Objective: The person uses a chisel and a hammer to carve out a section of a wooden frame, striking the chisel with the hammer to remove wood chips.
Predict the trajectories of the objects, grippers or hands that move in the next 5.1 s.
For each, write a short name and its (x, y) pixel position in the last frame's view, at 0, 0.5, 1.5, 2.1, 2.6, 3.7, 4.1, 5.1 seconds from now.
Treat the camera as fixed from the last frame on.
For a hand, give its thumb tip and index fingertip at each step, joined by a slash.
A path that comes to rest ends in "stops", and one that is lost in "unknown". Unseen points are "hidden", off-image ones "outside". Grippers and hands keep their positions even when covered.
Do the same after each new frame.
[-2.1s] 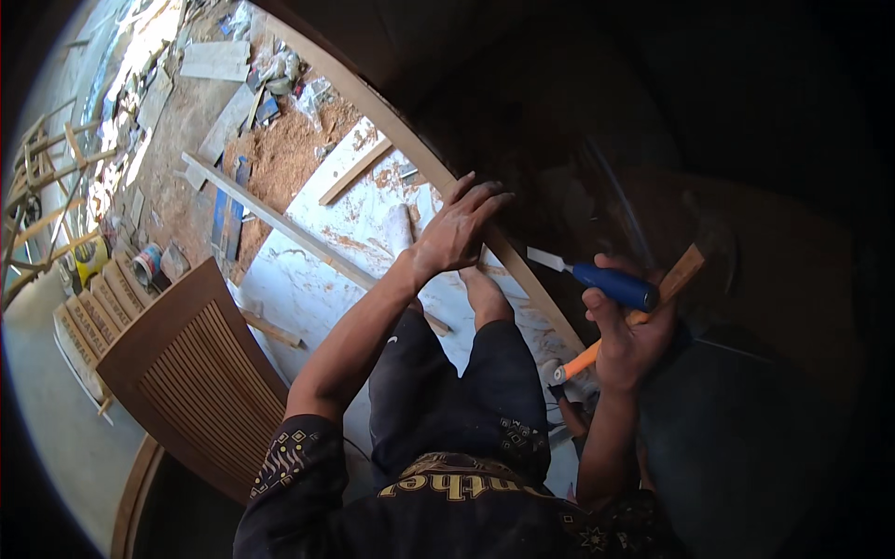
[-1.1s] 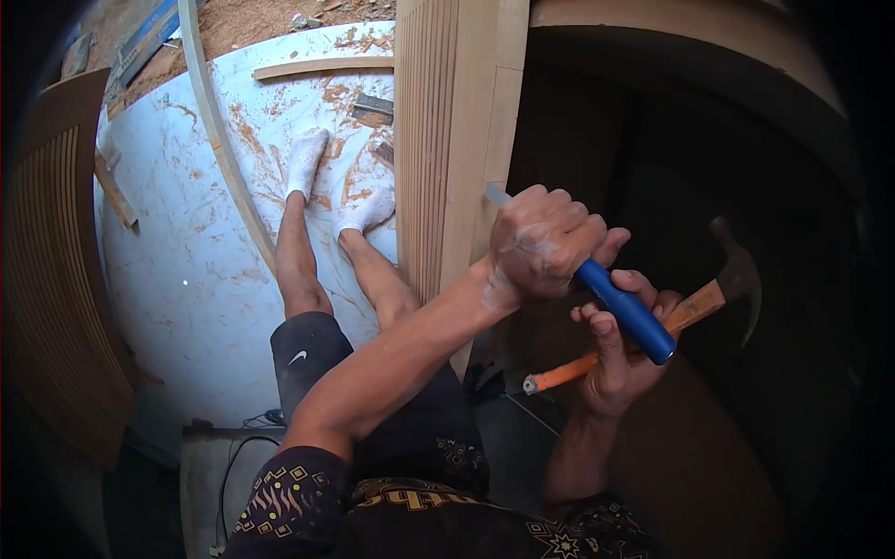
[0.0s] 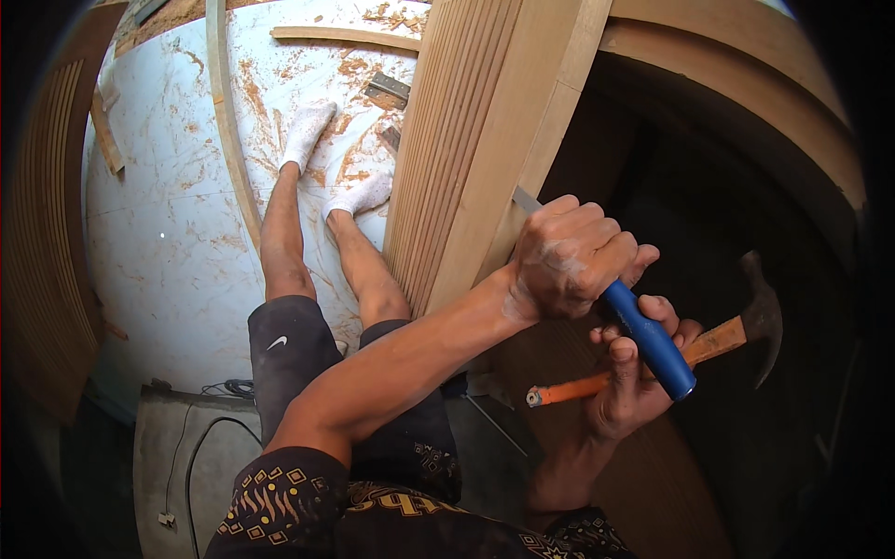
claw hammer with orange handle: (689, 354) (691, 369) (658, 445) (656, 423) (665, 429) (675, 426) (675, 426) (679, 439)
right hand: (622, 338)/(670, 340) (639, 364)/(676, 346) (631, 455)/(645, 414) (610, 429)/(622, 403) (626, 455)/(644, 405) (653, 452)/(657, 402) (653, 455)/(657, 402) (657, 470)/(663, 410)

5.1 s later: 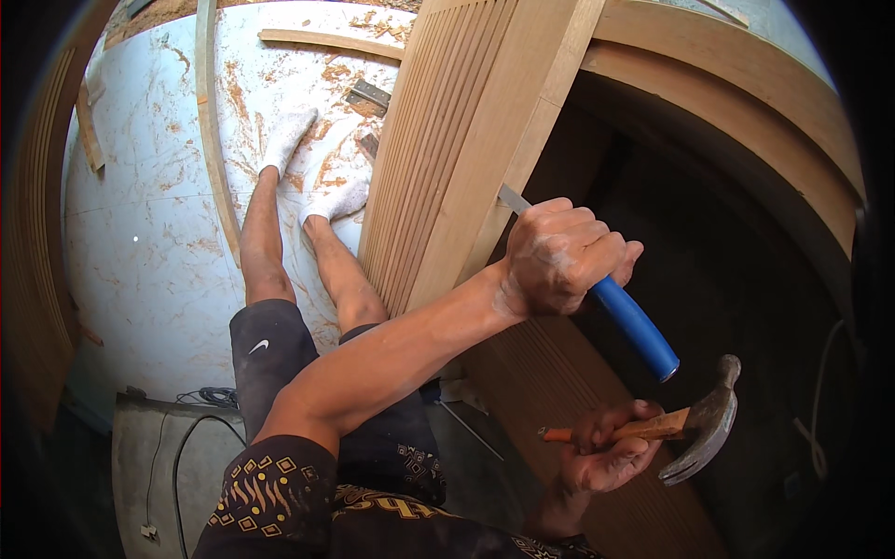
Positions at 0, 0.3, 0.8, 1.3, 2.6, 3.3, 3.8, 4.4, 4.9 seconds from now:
blue-handled chisel: (597, 279) (598, 278) (599, 281) (594, 279) (603, 270) (598, 270) (596, 277) (609, 294) (607, 269)
claw hammer with orange handle: (657, 426) (632, 427) (640, 428) (632, 413) (651, 422) (632, 419) (631, 425) (651, 431) (650, 423)
left hand: (626, 247)/(589, 269) (628, 246)/(590, 268) (624, 246)/(588, 265) (624, 246)/(585, 267) (635, 237)/(595, 256) (628, 237)/(590, 256) (628, 237)/(587, 256) (645, 269)/(606, 283) (634, 237)/(597, 254)
right hand: (639, 456)/(640, 401) (604, 446)/(624, 405) (608, 442)/(626, 398) (608, 447)/(615, 398) (635, 447)/(636, 399) (602, 433)/(619, 405) (605, 455)/(619, 410) (620, 461)/(631, 412) (625, 455)/(630, 405)

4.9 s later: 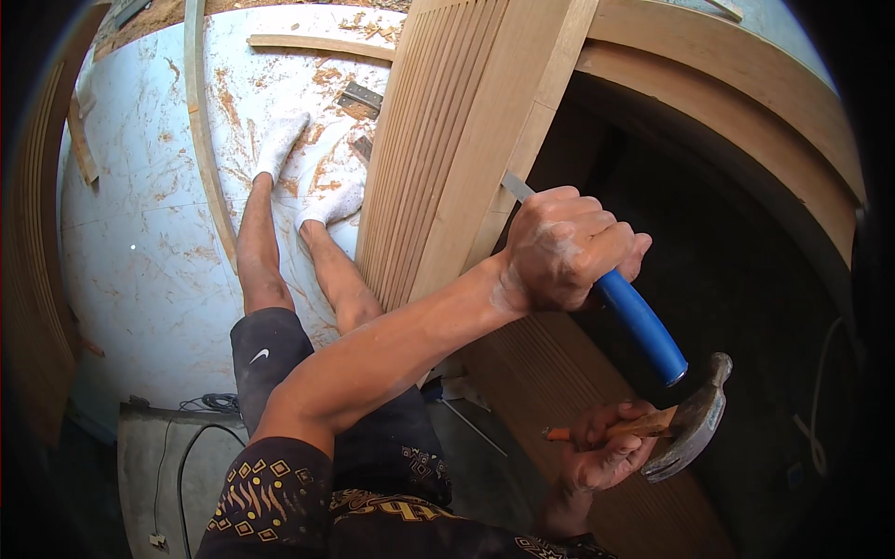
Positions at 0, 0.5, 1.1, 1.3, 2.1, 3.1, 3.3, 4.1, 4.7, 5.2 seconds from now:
blue-handled chisel: (604, 274) (608, 271) (606, 267) (606, 264) (621, 255) (618, 256) (618, 257) (636, 253) (632, 243) (630, 241)
claw hammer with orange handle: (649, 425) (662, 451) (640, 413) (641, 408) (651, 412) (654, 431) (663, 429) (658, 411) (655, 404) (684, 439)
left hand: (631, 241)/(594, 259) (635, 233)/(596, 253) (632, 231)/(592, 252) (632, 226)/(591, 249) (650, 219)/(608, 240) (643, 219)/(605, 239) (646, 220)/(604, 241) (661, 221)/(621, 242) (661, 205)/(620, 228) (655, 203)/(616, 225)
right hand: (624, 456)/(629, 406) (637, 479)/(636, 424) (611, 434)/(622, 399) (616, 424)/(619, 394) (633, 438)/(629, 397) (624, 439)/(630, 403) (629, 437)/(641, 397) (643, 430)/(640, 393) (630, 430)/(633, 394) (659, 467)/(664, 410)

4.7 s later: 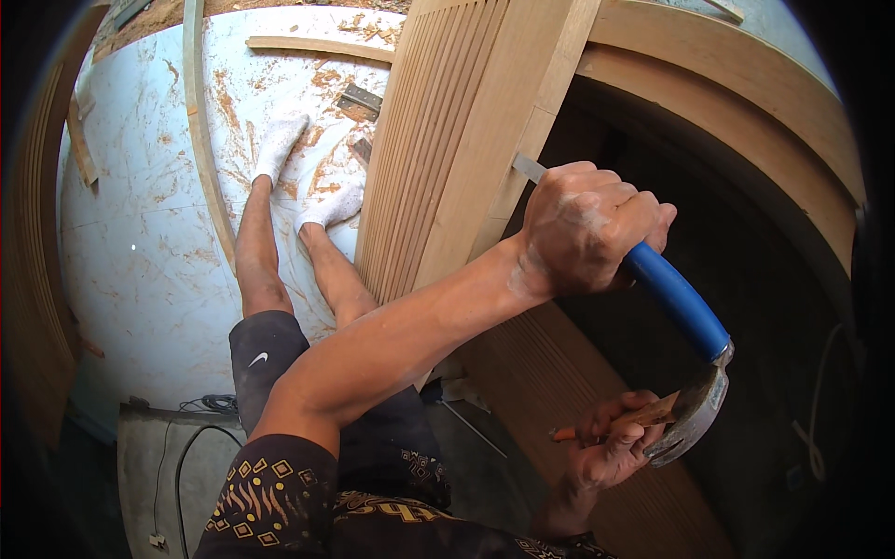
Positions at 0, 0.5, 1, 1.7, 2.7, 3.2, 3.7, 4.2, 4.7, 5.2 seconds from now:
claw hammer with orange handle: (653, 412) (682, 446) (674, 423) (690, 418) (679, 401) (678, 402) (684, 404) (688, 410) (647, 410) (666, 416)
left hand: (662, 213)/(621, 236) (656, 210)/(617, 233) (656, 206)/(616, 233) (661, 195)/(622, 221) (660, 218)/(623, 232) (658, 217)/(621, 232) (659, 217)/(624, 234) stops
right hand: (628, 438)/(632, 401) (656, 475)/(662, 417) (648, 432)/(651, 394) (685, 439)/(680, 394) (672, 418)/(664, 384) (673, 419)/(660, 385) (674, 423)/(665, 383) (675, 435)/(668, 389) (632, 436)/(636, 393) (642, 426)/(649, 386)

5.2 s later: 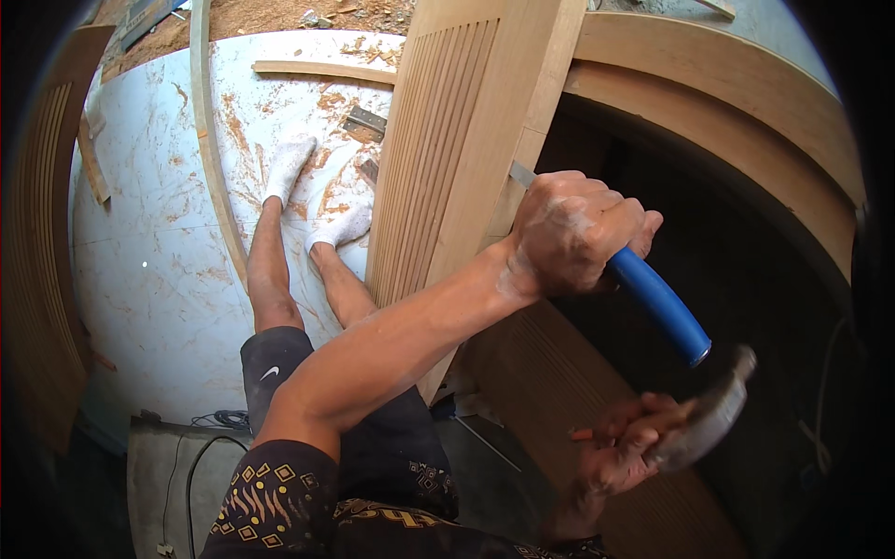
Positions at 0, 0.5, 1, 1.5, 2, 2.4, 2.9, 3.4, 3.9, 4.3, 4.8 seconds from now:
blue-handled chisel: (618, 254) (622, 257) (622, 289) (625, 251) (624, 254) (621, 255) (628, 245) (632, 237) (637, 229) (639, 242) (632, 239)
claw hammer with orange handle: (664, 421) (655, 406) (686, 420) (685, 416) (685, 415) (683, 415) (674, 423) (693, 417) (680, 390) (703, 420) (693, 405)
left hand: (648, 220)/(606, 243) (665, 240)/(623, 254) (670, 278)/(632, 292) (664, 240)/(633, 253) (662, 240)/(630, 256) (661, 241)/(628, 258) (669, 225)/(635, 246) unknown
right hand: (639, 431)/(647, 392) (635, 419)/(643, 390) (678, 444)/(672, 401) (675, 442)/(666, 398) (675, 439)/(666, 395) (673, 440)/(666, 394) (639, 425)/(652, 394) (671, 429)/(666, 389) (674, 415)/(674, 371) (686, 441)/(683, 392) (683, 427)/(674, 382)

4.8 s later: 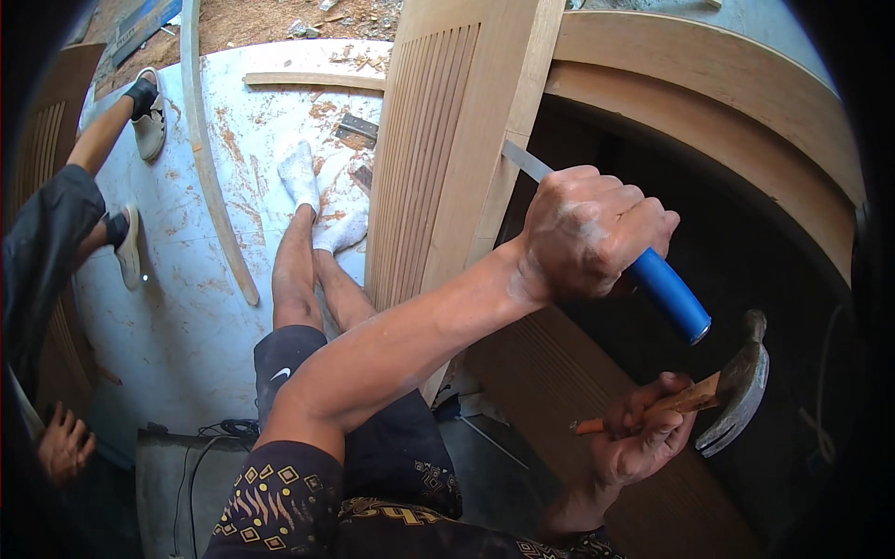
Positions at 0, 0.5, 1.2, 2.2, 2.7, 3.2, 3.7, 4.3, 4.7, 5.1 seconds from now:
blue-handled chisel: (618, 236) (618, 232) (623, 227) (619, 235) (619, 238) (622, 230) (626, 224) (639, 202) (622, 245) (626, 226)
claw hammer with orange handle: (687, 398) (691, 404) (693, 408) (690, 409) (690, 412) (675, 410) (674, 381) (696, 385) (691, 384) (687, 380)
left hand: (660, 219)/(627, 239) (658, 211)/(625, 233) (662, 207)/(630, 228) (656, 212)/(625, 233) (657, 214)/(625, 236) (663, 202)/(628, 226) (666, 196)/(631, 218) (678, 168)/(642, 193) (665, 231)/(633, 247) (661, 205)/(631, 226)
right hand: (676, 420)/(668, 375) (680, 427)/(672, 378) (679, 435)/(670, 375) (677, 437)/(668, 378) (679, 442)/(670, 380) (648, 413)/(658, 375) (657, 399)/(662, 366) (680, 400)/(674, 354) (682, 404)/(674, 358) (677, 399)/(666, 356)

